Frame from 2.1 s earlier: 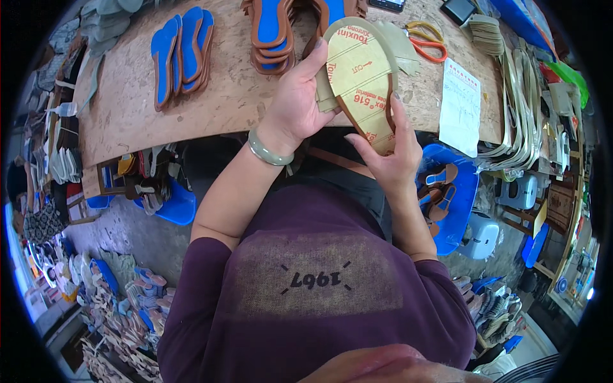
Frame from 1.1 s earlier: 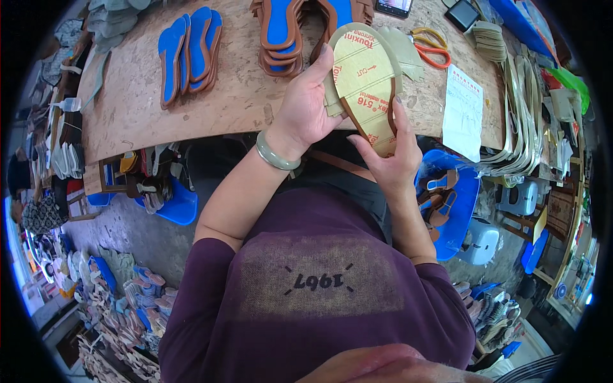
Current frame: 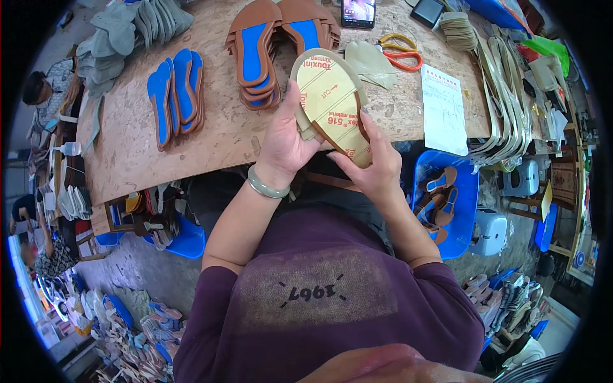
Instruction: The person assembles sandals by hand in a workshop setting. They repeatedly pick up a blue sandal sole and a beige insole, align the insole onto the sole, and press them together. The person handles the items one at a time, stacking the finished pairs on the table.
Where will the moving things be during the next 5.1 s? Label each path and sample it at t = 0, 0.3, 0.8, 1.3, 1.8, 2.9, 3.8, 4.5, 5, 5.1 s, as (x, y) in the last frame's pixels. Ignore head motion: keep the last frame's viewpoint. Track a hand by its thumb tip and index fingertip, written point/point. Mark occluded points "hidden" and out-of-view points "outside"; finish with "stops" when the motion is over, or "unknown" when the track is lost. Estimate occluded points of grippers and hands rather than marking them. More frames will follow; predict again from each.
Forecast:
blue insole with brown trim and printed yellow underside: (334, 107) (334, 109) (329, 112) (336, 107) (337, 105) (301, 31) (309, 36) stops
blue insole with brown trim and printed yellow underside: (185, 84) (185, 84) (185, 84) (185, 84) (185, 84) (185, 84) (187, 74) (389, 22) (417, 24) (436, 30)
bunch of beige-backed brown toe pieces: (305, 121) (305, 121) (301, 124) (308, 120) (310, 116) (202, 182) (186, 163) (356, 116) (347, 115) (347, 115)
brown toe piece with beige backing: (323, 53) (324, 52) (320, 57) (320, 54) (323, 53) (299, 7) stops
brown toe piece with beige backing: hidden hidden hidden hidden hidden hidden hidden hidden (376, 38) (375, 75)
left hand: (289, 83)/(325, 76) (284, 80)/(327, 73) (281, 85)/(322, 74) (281, 82)/(323, 73) (289, 85)/(328, 75) (180, 191)/(191, 166) (167, 176)/(179, 153) (344, 117)/(346, 100) (364, 112)/(338, 59) (368, 105)/(334, 46)
right hand: (335, 153)/(364, 109) (335, 153)/(365, 108) (338, 157)/(358, 111) (336, 156)/(362, 111) (334, 153)/(361, 110) (275, 35)/(283, 20) (176, 67)/(179, 44) (383, 45)/(394, 18) (401, 48)/(400, 22) (403, 59)/(395, 34)

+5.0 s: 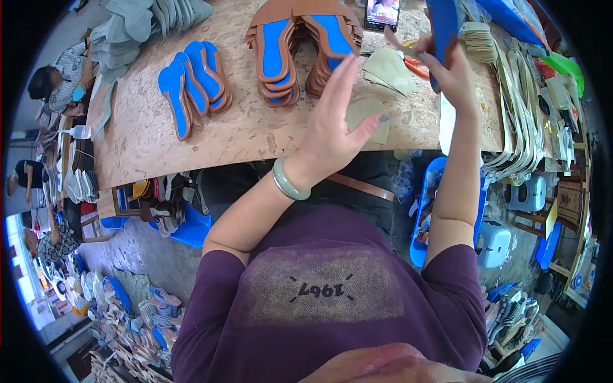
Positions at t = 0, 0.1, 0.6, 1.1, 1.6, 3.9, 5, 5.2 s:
blue insole with brown trim and printed yellow underside: (443, 34) (462, 42) (346, 54) (301, 118) (305, 118) (279, 30) (279, 37) (279, 37)
blue insole with brown trim and printed yellow underside: (175, 99) (175, 99) (175, 99) (175, 99) (175, 99) (173, 95) (145, 110) (155, 111)
brown toe piece with beige backing: (400, 44) (398, 82) (291, 102) (266, 73) (270, 70) (273, 8) (280, 4) (280, 4)
left hand: (384, 119)/(363, 63) (390, 113)/(361, 50) (249, 88)/(284, 65) (231, 86)/(271, 58) (236, 82)/(275, 56) (197, 113)/(177, 103) (154, 156)/(147, 145) (160, 157)/(155, 144)
right hand: (425, 57)/(426, 31) (427, 70)/(421, 44) (355, 108)/(375, 56) (317, 159)/(333, 115) (317, 158)/(335, 114) (251, 64)/(264, 41) (288, 1)/outside (290, 1)/outside

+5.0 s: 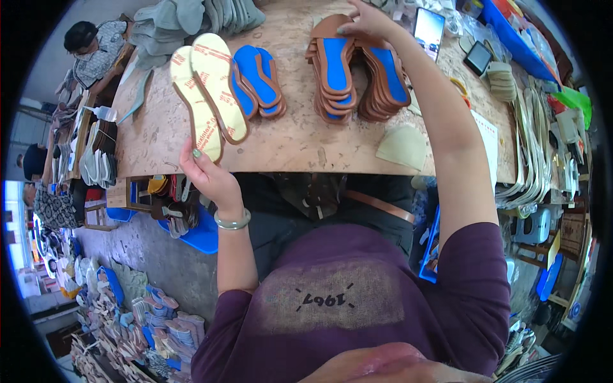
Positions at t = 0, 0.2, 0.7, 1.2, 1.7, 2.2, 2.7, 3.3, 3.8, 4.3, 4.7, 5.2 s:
blue insole with brown trim and printed yellow underside: (195, 103) (206, 107) (227, 92) (288, 98) (467, 124) (455, 129) (480, 132) (382, 136) (378, 134) (381, 135) (375, 135) (380, 138)
blue insole with brown trim and printed yellow underside: (219, 86) (230, 92) (258, 77) (238, 80) (255, 100) stops
bunch of beige-backed brown toe pieces: (403, 147) (403, 147) (403, 147) (403, 147) (403, 147) (407, 147) (418, 142) (351, 138) (347, 137) (352, 142) stops
left hand: (196, 153)/(189, 140) (202, 154)/(197, 141) (218, 144)/(214, 130) (228, 151)/(218, 135) (344, 160)/(347, 144) (395, 159)/(388, 136) (405, 144)/(409, 128) (333, 98)/(366, 89) (326, 102)/(358, 90) (331, 99)/(364, 89) unknown
right hand: (341, 25)/(347, 2) (340, 25)/(340, 12) (347, 15)/(350, 13) (275, 120)/(302, 63) (446, 136)/(452, 119) (426, 143)/(437, 130) (455, 154)/(459, 135) (373, 184)/(398, 152) (370, 180)/(393, 149) stops

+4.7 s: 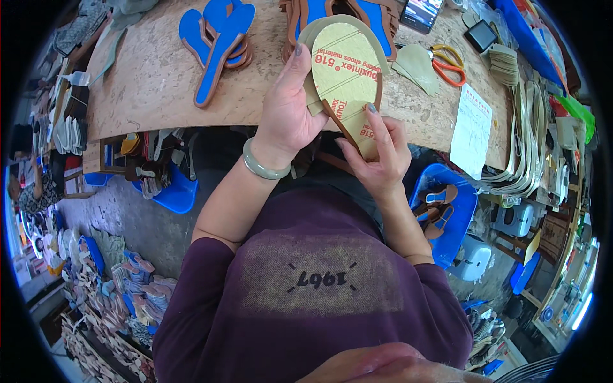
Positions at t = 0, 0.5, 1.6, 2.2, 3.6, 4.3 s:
blue insole with brown trim and printed yellow underside: (348, 86) (351, 88) (343, 87) (349, 83) (443, 43) (368, 20)
bunch of beige-backed brown toe pieces: (316, 93) (315, 94) (308, 91) (316, 88) (293, 85) (223, 120)
brown toe piece with beige backing: (340, 20) (338, 22) (333, 24) (345, 24) (462, 10) outside
right hand: (344, 140)/(368, 106) (343, 139)/(370, 105) (342, 137)/(362, 104) (343, 138)/(364, 103) (446, 53)/(440, 42) (376, 21)/(396, 4)

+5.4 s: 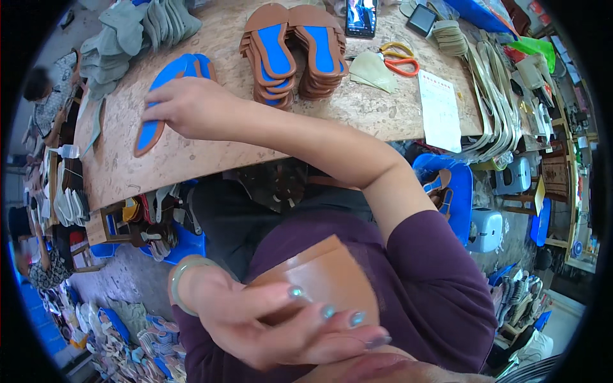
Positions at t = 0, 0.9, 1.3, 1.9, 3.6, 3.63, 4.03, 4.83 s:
blue insole with brown trim and printed yellow underside: (161, 101) (358, 77) (414, 53) (360, 49) (350, 106) (350, 107) (350, 108) (345, 111)
bunch of beige-backed brown toe pieces: (321, 287) (303, 103) (344, 119) (361, 118) hidden hidden hidden hidden
brown toe piece with beige backing: hidden hidden hidden (359, 71) (322, 58) (322, 60) (324, 59) (321, 66)
left hand: (329, 316)/(367, 315) (270, 101)/(295, 88) (329, 114)/(335, 104) (354, 125)/(357, 98) unknown
right hand: (167, 120)/(153, 121) (370, 124)/(387, 83) (406, 86)/(417, 71) (379, 76)/(385, 55) (355, 150)/(380, 109) (355, 151)/(380, 111) (354, 152)/(380, 112) (351, 156)/(375, 113)

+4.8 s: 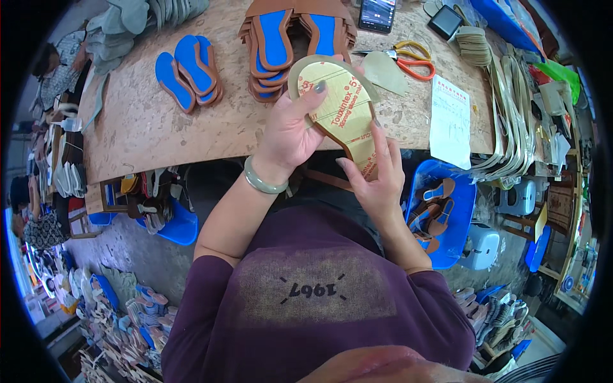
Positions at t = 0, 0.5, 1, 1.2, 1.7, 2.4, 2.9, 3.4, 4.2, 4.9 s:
blue insole with brown trim and printed yellow underside: (343, 113) (280, 88) (266, 29) stops
blue insole with brown trim and printed yellow underside: (175, 82) (175, 82) (170, 83) (170, 81) (117, 84) (465, 98) (452, 89) (459, 94) (345, 92) (349, 94)
brown toe piece with beige backing: (326, 60) (239, 35) outside outside outside outside outside outside hidden hidden
brown toe piece with beige backing: (384, 72) (384, 72) (384, 72) (384, 72) (384, 72) (384, 72) (393, 76) (380, 70) (313, 32) (322, 33)
left hand: (314, 77)/(337, 58) (206, 93)/(230, 66) (193, 97)/(173, 87) (198, 102)/(184, 87) (132, 128)/(128, 114) (371, 101)/(376, 83) (384, 80)/(383, 54) (358, 61)/(387, 57) (281, 56)/(333, 43) (288, 57)/(335, 47)
right hand: (344, 161)/(376, 121) (352, 140)/(346, 102) (222, 64)/(220, 44) (188, 94)/(181, 75) (159, 102)/(177, 72) (441, 125)/(453, 104) (442, 110)/(444, 92) (423, 133)/(452, 109) (333, 146)/(385, 104) (339, 148)/(384, 107)

